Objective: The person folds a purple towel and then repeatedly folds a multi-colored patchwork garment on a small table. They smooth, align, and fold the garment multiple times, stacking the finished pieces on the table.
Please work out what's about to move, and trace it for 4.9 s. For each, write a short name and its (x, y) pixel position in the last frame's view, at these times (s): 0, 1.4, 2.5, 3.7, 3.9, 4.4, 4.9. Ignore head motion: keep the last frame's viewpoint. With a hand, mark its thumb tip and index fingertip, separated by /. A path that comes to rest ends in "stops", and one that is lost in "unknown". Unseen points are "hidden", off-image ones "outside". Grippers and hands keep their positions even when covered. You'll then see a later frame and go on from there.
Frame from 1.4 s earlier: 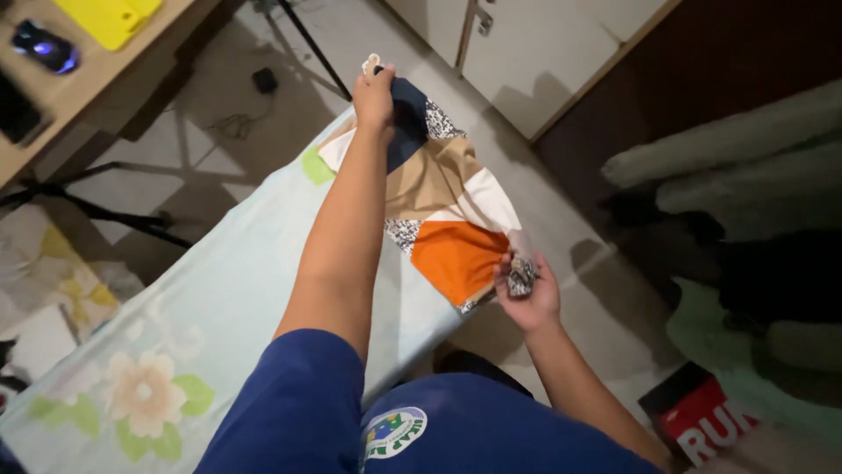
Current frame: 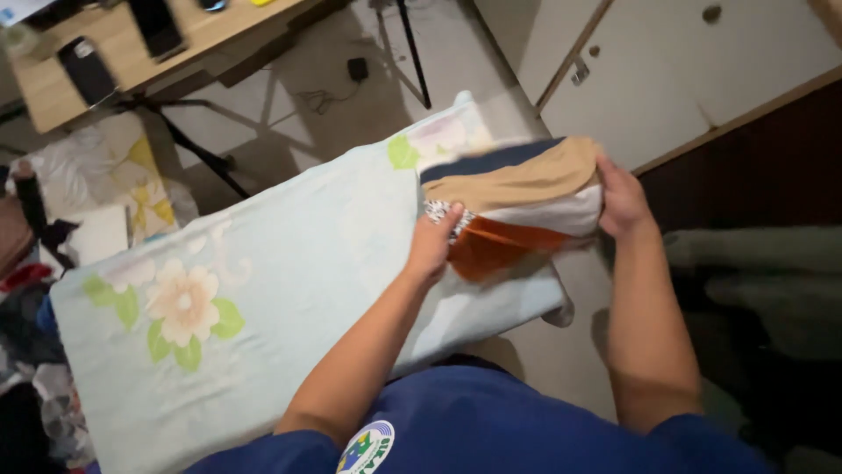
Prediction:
patchwork garment, tan, navy, white and orange: (513, 208) (263, 278) (270, 312) (277, 302) (241, 332) (182, 388) (254, 301)
left hand: (457, 208)/(461, 207) (220, 327)/(224, 328) (277, 242)/(267, 243) (215, 317)/(235, 311) (172, 358)/(201, 343) (119, 433)/(147, 406) (188, 332)/(203, 317)
right hand: (596, 159)/(572, 155) (323, 283)/(342, 285) (326, 296)/(341, 283) (300, 270)/(313, 267) (270, 289)/(272, 287) (207, 339)/(197, 326) (299, 269)/(299, 245)

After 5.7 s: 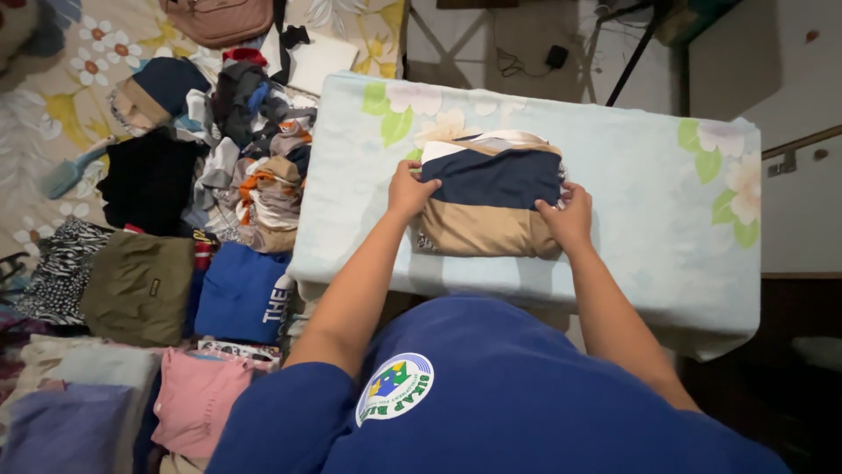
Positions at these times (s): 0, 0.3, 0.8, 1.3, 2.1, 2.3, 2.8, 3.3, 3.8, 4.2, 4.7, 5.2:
patchwork garment, tan, navy, white and orange: (489, 195) (487, 193) (504, 193) (505, 201) (509, 204) (509, 196) (502, 164) (499, 157) (363, 167) (244, 169) (191, 130) (173, 94)
left hand: (439, 184)/(419, 168) (450, 170)/(441, 175) (461, 194)/(466, 187) (443, 240)/(438, 232) (434, 271)/(452, 229) (433, 250)/(445, 227) (442, 160)/(435, 169) (456, 165)/(447, 173) (317, 202)/(330, 197) (210, 215)/(211, 195) (170, 166)/(163, 156) (160, 130)/(151, 126)
right hand: (539, 202)/(563, 187) (529, 188)/(550, 186) (558, 209)/(560, 207) (567, 247)/(567, 237) (562, 277)/(561, 246) (571, 252)/(576, 227) (554, 156)/(569, 151) (548, 154)/(543, 150) (420, 124)/(403, 128) (304, 130)/(290, 129) (241, 107)/(232, 101) (233, 88)/(229, 80)

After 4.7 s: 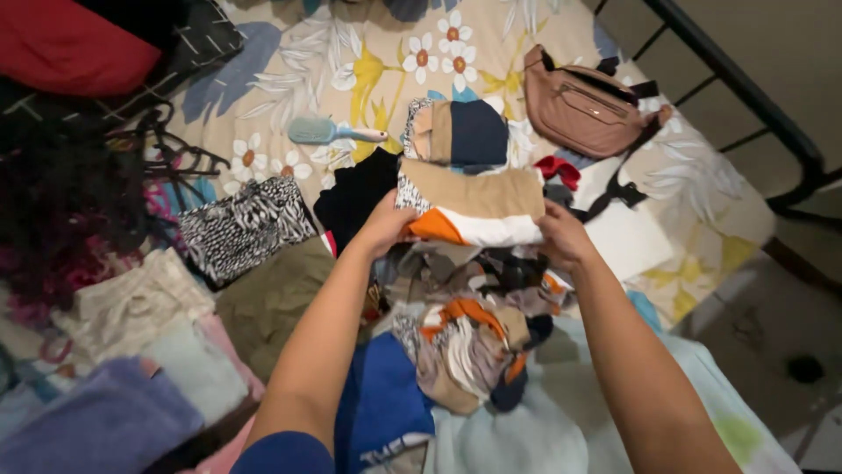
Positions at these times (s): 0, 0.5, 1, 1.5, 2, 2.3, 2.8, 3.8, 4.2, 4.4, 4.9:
patchwork garment, tan, navy, white and orange: (471, 204) (463, 121) (474, 116) stops
patchwork garment with orange, mauve and speckled panels: (463, 349) (463, 349) (463, 349) (481, 333) (560, 366) (632, 440) outside outside outside outside outside
left hand: (417, 213)/(415, 190) (419, 137)/(413, 124) (428, 209)/(417, 191) (476, 344)/(465, 310) (482, 374)/(443, 333) (529, 384)/(516, 349) outside outside outside outside outside
right hand: (533, 218)/(526, 199) (516, 157)/(517, 143) (525, 205)/(524, 199) (500, 328)/(510, 320) (656, 355)/(617, 332) outside outside outside outside outside outside

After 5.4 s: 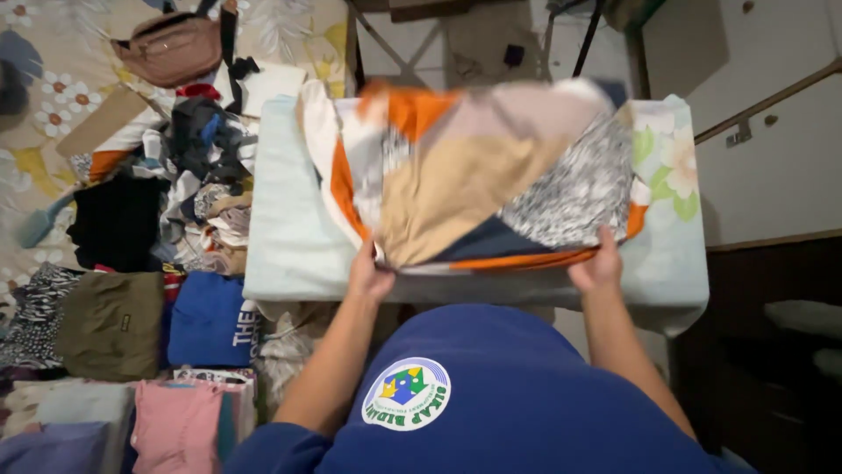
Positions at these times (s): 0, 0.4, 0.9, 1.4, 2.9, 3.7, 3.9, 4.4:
patchwork garment with orange, mauve and speckled panels: (487, 178) (501, 196) (513, 212) (521, 204) (542, 239) (541, 213) (527, 209) (540, 209)
left hand: (371, 230)/(386, 224) (402, 254)/(391, 240) (404, 160)/(390, 149) (412, 98)/(414, 97) (684, 106)/(693, 105) (519, 133)/(513, 134) (508, 146)/(499, 144) (516, 111)/(507, 105)
right hand: (608, 221)/(591, 204) (656, 218)/(643, 199) (609, 267)/(602, 263) (625, 276)/(613, 265) (692, 329)/(686, 327) (570, 317)/(578, 293) (538, 312)/(537, 300) (536, 327)/(536, 321)

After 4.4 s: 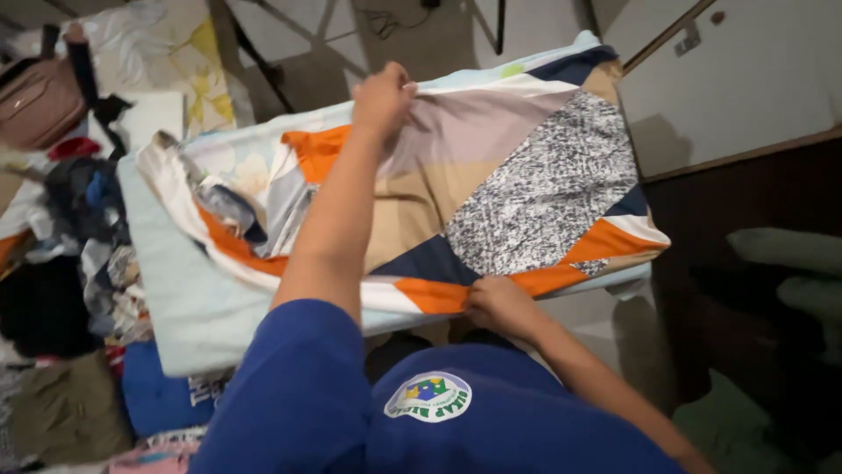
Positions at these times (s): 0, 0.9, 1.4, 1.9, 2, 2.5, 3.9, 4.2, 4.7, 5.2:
patchwork garment with orange, mauve and speckled panels: (454, 191) (417, 189) (429, 202) (406, 214) (396, 216) (363, 209) (378, 192) (430, 174) (418, 175) (419, 160)
left hand: (408, 86)/(398, 80) (286, 87)/(293, 90) (325, 261)/(310, 265) (236, 285)/(233, 295) (197, 268)/(178, 276) (142, 268)/(139, 263) (431, 240)/(440, 213) (525, 202)/(529, 174) (521, 237)/(527, 215) (517, 173)/(517, 167)
right hand: (472, 315)/(472, 309) (375, 313)/(365, 306) (387, 315)/(379, 306) (360, 309)/(360, 302) (319, 282)/(322, 271) (198, 210)/(201, 198) (461, 61)/(465, 40) (540, 37)/(545, 21) (549, 161)/(551, 153) (576, 196)/(570, 201)

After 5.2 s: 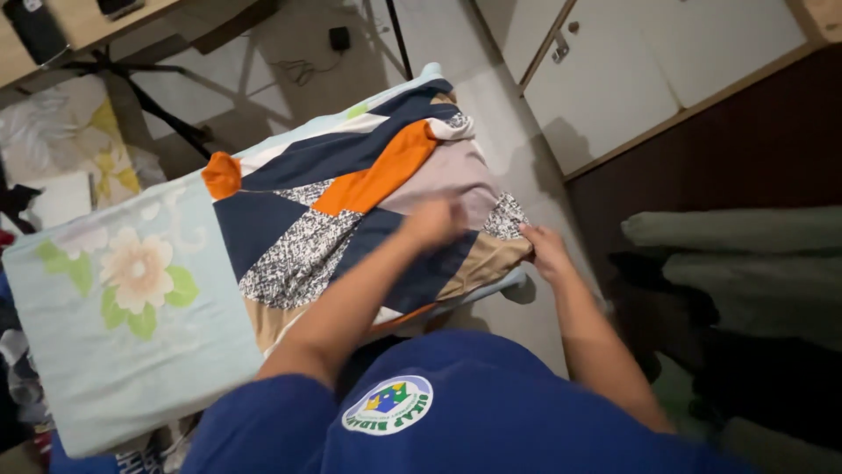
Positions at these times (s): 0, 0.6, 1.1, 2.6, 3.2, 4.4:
patchwork garment with orange, mauve and speckled panels: (368, 217) (380, 220) (378, 226) (337, 251) (347, 248) (361, 246)
left hand: (457, 220)/(456, 213) (414, 82)/(415, 82) (349, 216)/(335, 202) (191, 180)/(190, 177) (314, 353)/(312, 341) (357, 158)/(351, 154)
right hand: (523, 226)/(519, 231) (519, 229)/(515, 237) (502, 230)/(514, 216) (290, 395)/(282, 388) (312, 371)/(322, 365) (494, 276)/(505, 269)

